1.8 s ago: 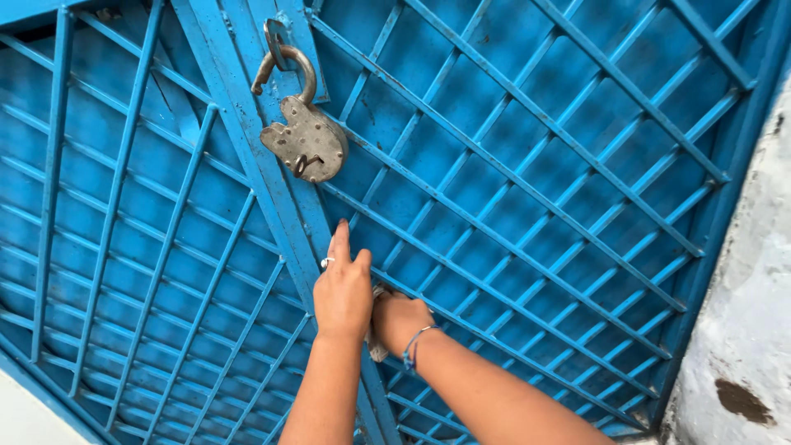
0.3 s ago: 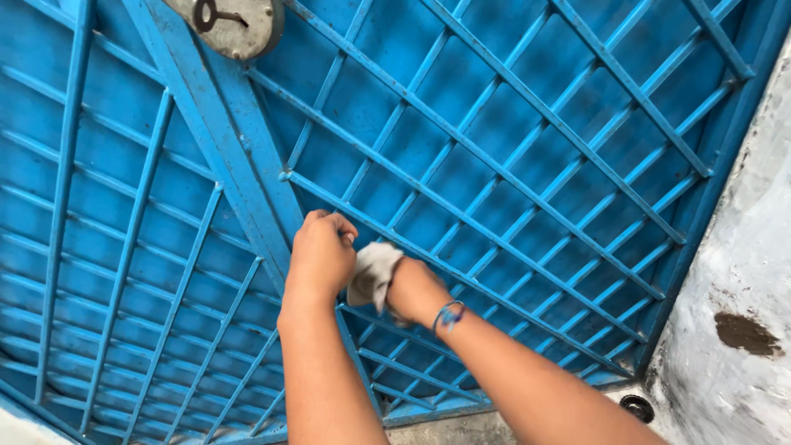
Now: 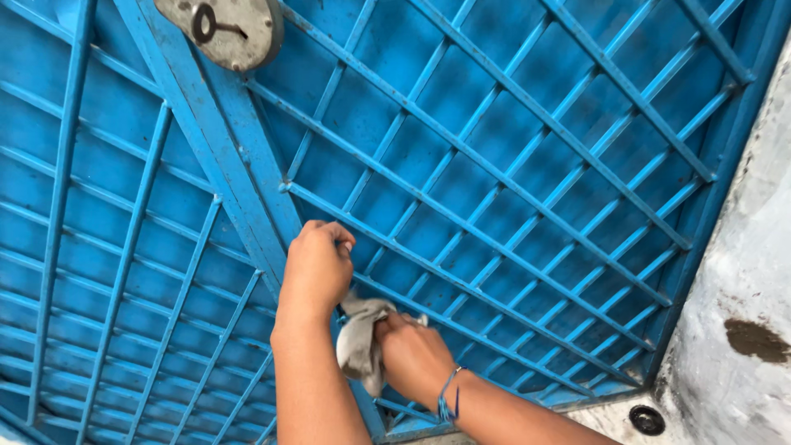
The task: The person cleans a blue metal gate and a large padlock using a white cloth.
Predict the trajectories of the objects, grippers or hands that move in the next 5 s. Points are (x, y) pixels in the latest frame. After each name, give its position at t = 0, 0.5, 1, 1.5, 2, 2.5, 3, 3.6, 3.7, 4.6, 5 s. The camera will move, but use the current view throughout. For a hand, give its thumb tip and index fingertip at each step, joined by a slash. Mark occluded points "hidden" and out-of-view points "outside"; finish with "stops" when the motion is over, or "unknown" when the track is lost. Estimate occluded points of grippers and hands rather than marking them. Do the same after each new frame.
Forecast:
off-white cleaning cloth: (360, 340) (343, 330) (358, 338) (416, 348) (412, 341) (469, 329) (449, 331) (458, 319) (459, 313) (456, 320) (457, 326)
left hand: (344, 244)/(349, 241) (321, 250)/(327, 249) (381, 287)/(367, 300) (392, 301)/(372, 306) (416, 298)/(395, 299) (418, 285)/(397, 303) (431, 292)/(408, 297) (429, 300)/(408, 298) stops
right hand: (390, 353)/(382, 335) (358, 333)/(361, 316) (376, 329)/(379, 316) (428, 356)/(420, 331) (393, 356)/(401, 344) (474, 340)/(475, 317) (455, 331)/(456, 325) (479, 297)/(469, 295) (480, 295)/(472, 293) (467, 325)/(465, 323) (461, 314)/(467, 318)

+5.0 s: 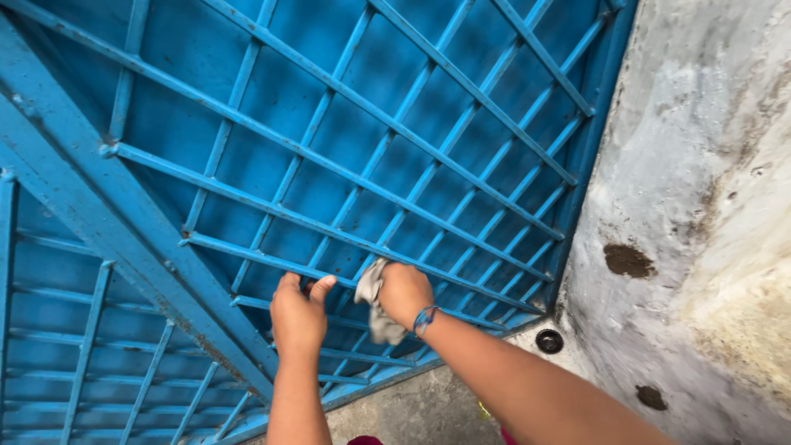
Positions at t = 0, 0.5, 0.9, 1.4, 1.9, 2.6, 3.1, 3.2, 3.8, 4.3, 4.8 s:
off-white cleaning cloth: (374, 297) (335, 273) (336, 284) (308, 275) (357, 231) (354, 237) (400, 227) (399, 224) (368, 261) (355, 244) (378, 245)
left hand: (333, 278)/(311, 276) (325, 281)/(306, 274) (320, 283)/(305, 272) (309, 285)/(305, 277) (308, 280)/(297, 270) (308, 282)/(302, 278) (310, 277)/(296, 267) (309, 280)/(298, 274) (346, 259)/(317, 236) (334, 250)/(327, 235) (346, 260)/(327, 239)
right hand: (376, 284)/(383, 287) (328, 314)/(335, 268) (336, 282)/(325, 264) (334, 284)/(336, 275) (377, 253)/(358, 214) (370, 267)/(347, 234) (358, 241)/(363, 222) (361, 238)/(362, 213) (353, 243)/(343, 233) (353, 240)/(355, 195) (396, 268)/(384, 241)

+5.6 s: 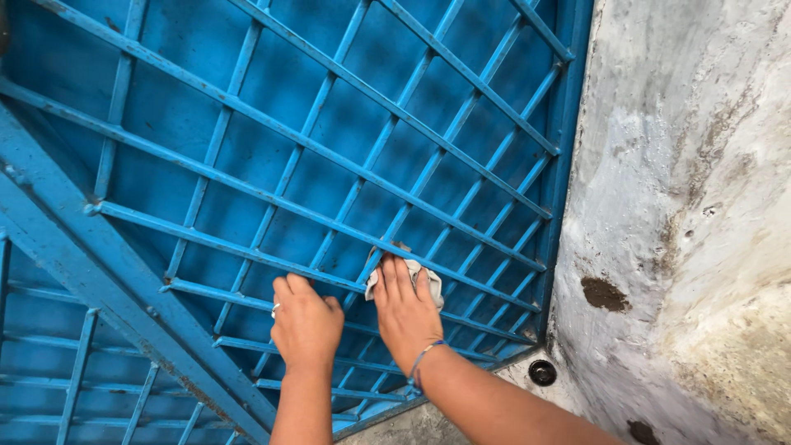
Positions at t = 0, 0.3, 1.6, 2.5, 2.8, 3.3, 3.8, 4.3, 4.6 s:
off-white cleaning cloth: (405, 272) (377, 282) (476, 256) (411, 236) (404, 240) (409, 236) (445, 180) (449, 172) (448, 167)
left hand: (327, 298)/(305, 286) (326, 302)/(307, 283) (377, 250)/(342, 221) (360, 244)/(339, 222) (360, 243)/(336, 219) (373, 248)/(337, 219) stops
right hand: (384, 300)/(383, 263) (384, 285)/(386, 279) (417, 246)/(415, 237) (424, 233)/(426, 211) (414, 245)/(420, 207) (430, 268)/(410, 245) (442, 223)/(466, 172) (443, 226)/(444, 195) (438, 208)/(437, 192)

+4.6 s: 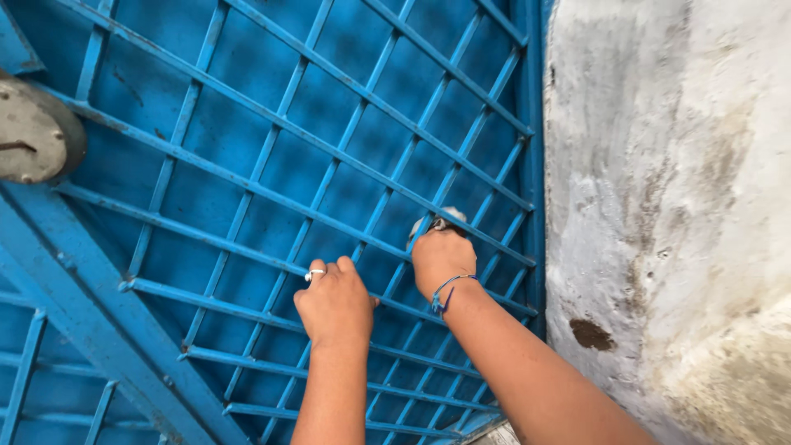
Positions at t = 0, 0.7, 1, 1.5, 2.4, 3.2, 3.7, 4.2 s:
off-white cleaning cloth: (438, 224) (430, 240) (443, 247) (508, 215) (459, 201) (432, 179) (410, 195) (450, 159)
left hand: (378, 304)/(344, 277) (364, 299)/(339, 277) (372, 302)/(344, 280) (364, 290)/(341, 274) (354, 229)/(349, 226) stops
right hand: (431, 260)/(429, 246) (425, 273)/(434, 250) (456, 237)/(449, 236) (476, 233)/(499, 216) (475, 226)/(461, 209) (422, 232)/(418, 195) (423, 193)/(423, 183) (454, 163)/(447, 145)

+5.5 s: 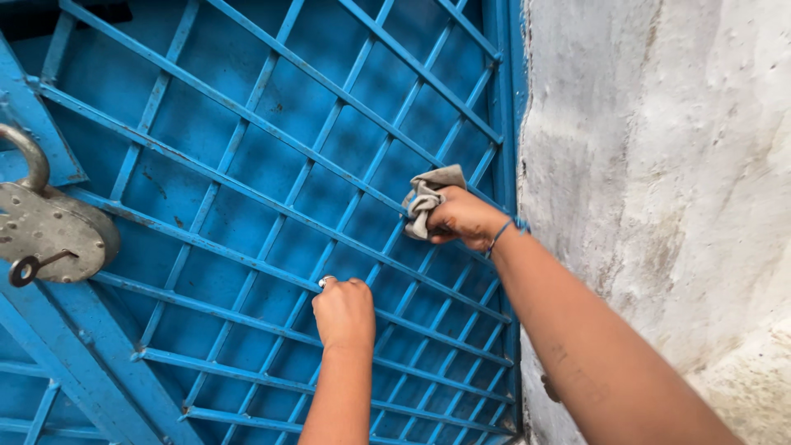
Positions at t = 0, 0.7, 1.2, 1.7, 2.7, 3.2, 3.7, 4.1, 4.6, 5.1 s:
off-white cleaning cloth: (426, 200) (468, 223) (460, 227) (459, 232) (431, 264) (486, 292) (456, 290) (467, 287) (424, 303) (409, 310)
left hand: (351, 297)/(349, 296) (354, 296)/(350, 294) (354, 292)/(351, 292) (353, 293)/(349, 290) (355, 287)/(351, 286) (358, 287)/(354, 282) (373, 333)/(372, 337) (376, 330)/(374, 331) stops
right hand: (427, 223)/(416, 212) (455, 260)/(459, 234) (463, 258)/(466, 233) (465, 245)/(465, 235) (428, 292)/(418, 271) (472, 321)/(470, 299) (460, 290)/(465, 283) (464, 297)/(458, 278) (417, 330)/(416, 318) (413, 327)/(408, 310)

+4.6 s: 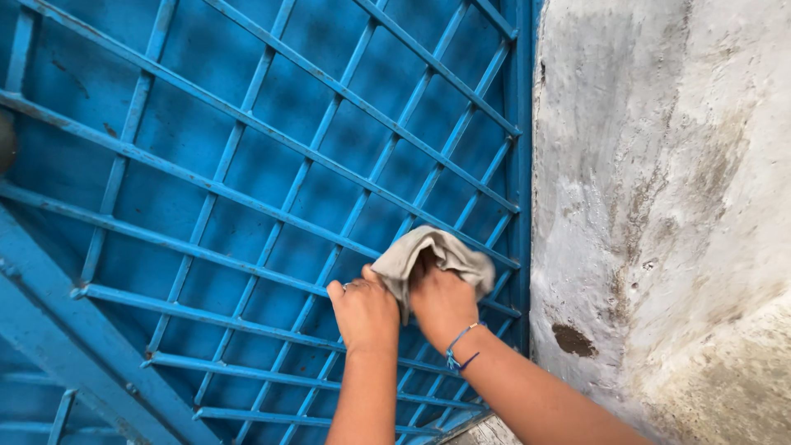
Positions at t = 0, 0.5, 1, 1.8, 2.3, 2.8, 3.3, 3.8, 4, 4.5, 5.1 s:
off-white cleaning cloth: (428, 252) (410, 260) (448, 261) (446, 278) (472, 264) (446, 274) (443, 307) (438, 310) (439, 314) (502, 277) (487, 268)
right hand: (419, 283)/(418, 269) (415, 279)/(410, 260) (441, 264)/(443, 239) (466, 286)/(463, 279) (467, 271)/(460, 263) (453, 287)/(454, 279) (440, 329)/(432, 304) (428, 329)/(420, 306) (434, 331)/(422, 305) (492, 308)/(493, 295) (476, 271)/(476, 267)

